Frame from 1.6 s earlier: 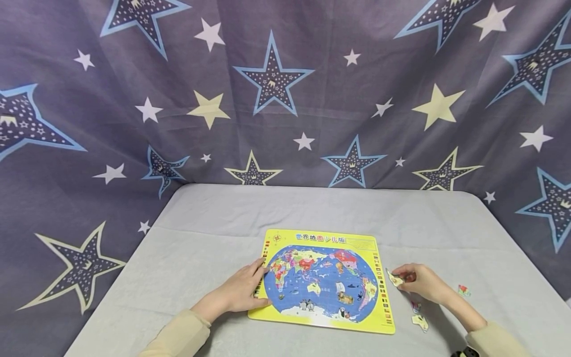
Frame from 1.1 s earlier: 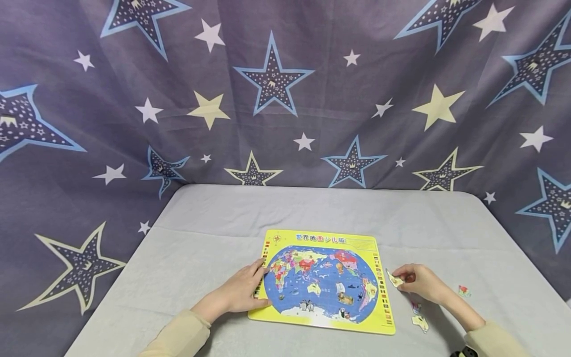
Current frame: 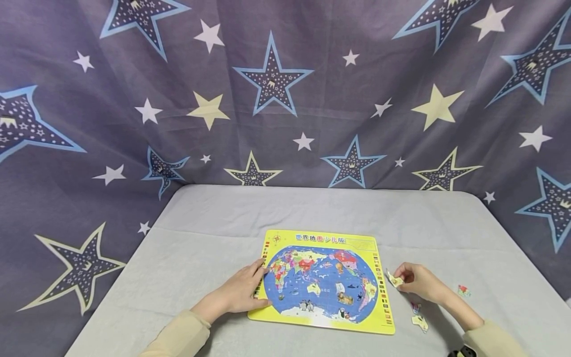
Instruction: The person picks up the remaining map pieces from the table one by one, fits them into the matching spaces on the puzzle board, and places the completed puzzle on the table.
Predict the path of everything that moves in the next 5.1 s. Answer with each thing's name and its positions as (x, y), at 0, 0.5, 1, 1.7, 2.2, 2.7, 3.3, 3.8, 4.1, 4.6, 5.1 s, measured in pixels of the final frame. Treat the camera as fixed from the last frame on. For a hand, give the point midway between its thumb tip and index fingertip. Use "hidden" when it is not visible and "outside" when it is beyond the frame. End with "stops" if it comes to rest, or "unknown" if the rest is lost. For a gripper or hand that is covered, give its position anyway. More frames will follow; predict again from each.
pale yellow map piece: (394, 280) (393, 281) (394, 278) (391, 274) (386, 276) (380, 281) (376, 284) (372, 285) (371, 286) stops
right hand: (389, 283) (388, 282) (389, 277) (387, 270) (380, 268) (373, 271) (369, 276) (364, 279) (361, 281) stops

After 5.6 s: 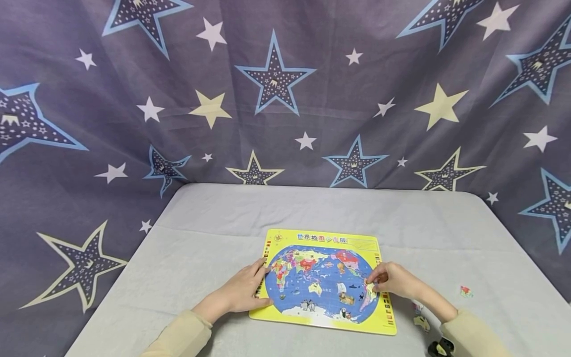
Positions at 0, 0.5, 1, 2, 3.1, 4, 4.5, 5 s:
right hand: (362, 285) (363, 286) (368, 284) (394, 282) (435, 282) (457, 289) stops

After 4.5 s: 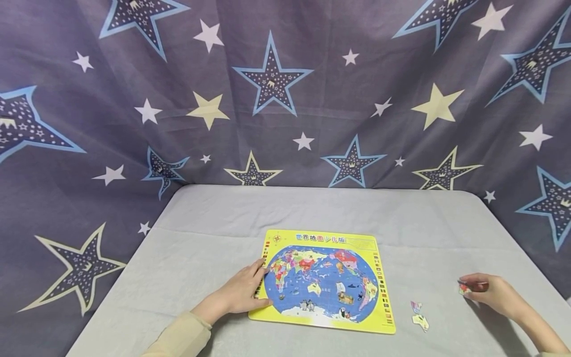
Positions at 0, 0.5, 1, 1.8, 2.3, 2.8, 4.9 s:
red and green map piece: (464, 289) (464, 289) (464, 289) (464, 288) (456, 284) (438, 277) (354, 260)
right hand: (456, 287) (455, 288) (453, 289) (453, 288) (446, 283) (430, 276) (349, 260)

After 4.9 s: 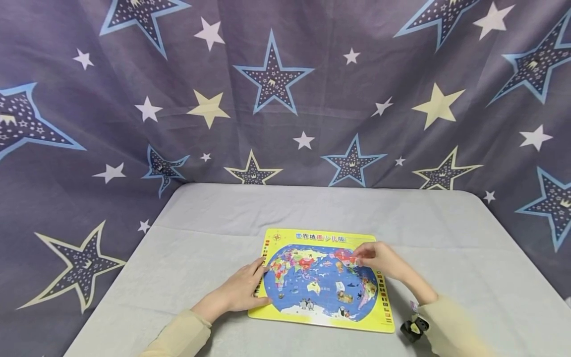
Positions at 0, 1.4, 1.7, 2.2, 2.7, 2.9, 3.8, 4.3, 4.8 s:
red and green map piece: (354, 259) (302, 267) (294, 271) (284, 273) (280, 273) stops
right hand: (349, 259) (296, 267) (289, 269) (281, 270) (276, 272) (276, 272) (275, 273) stops

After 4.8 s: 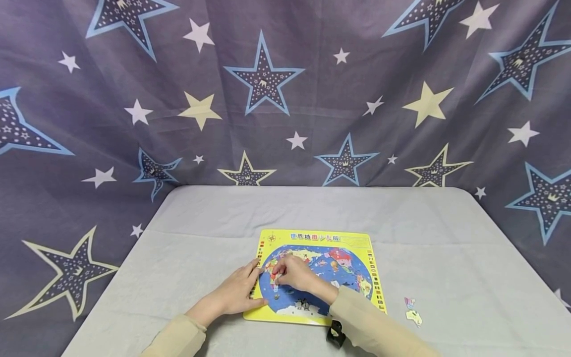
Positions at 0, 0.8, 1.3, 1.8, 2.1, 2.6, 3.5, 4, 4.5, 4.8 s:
right hand: (269, 277) (270, 276) (280, 277) (292, 276) (303, 276) (324, 277) (362, 284) (378, 290) (392, 298) (397, 298)

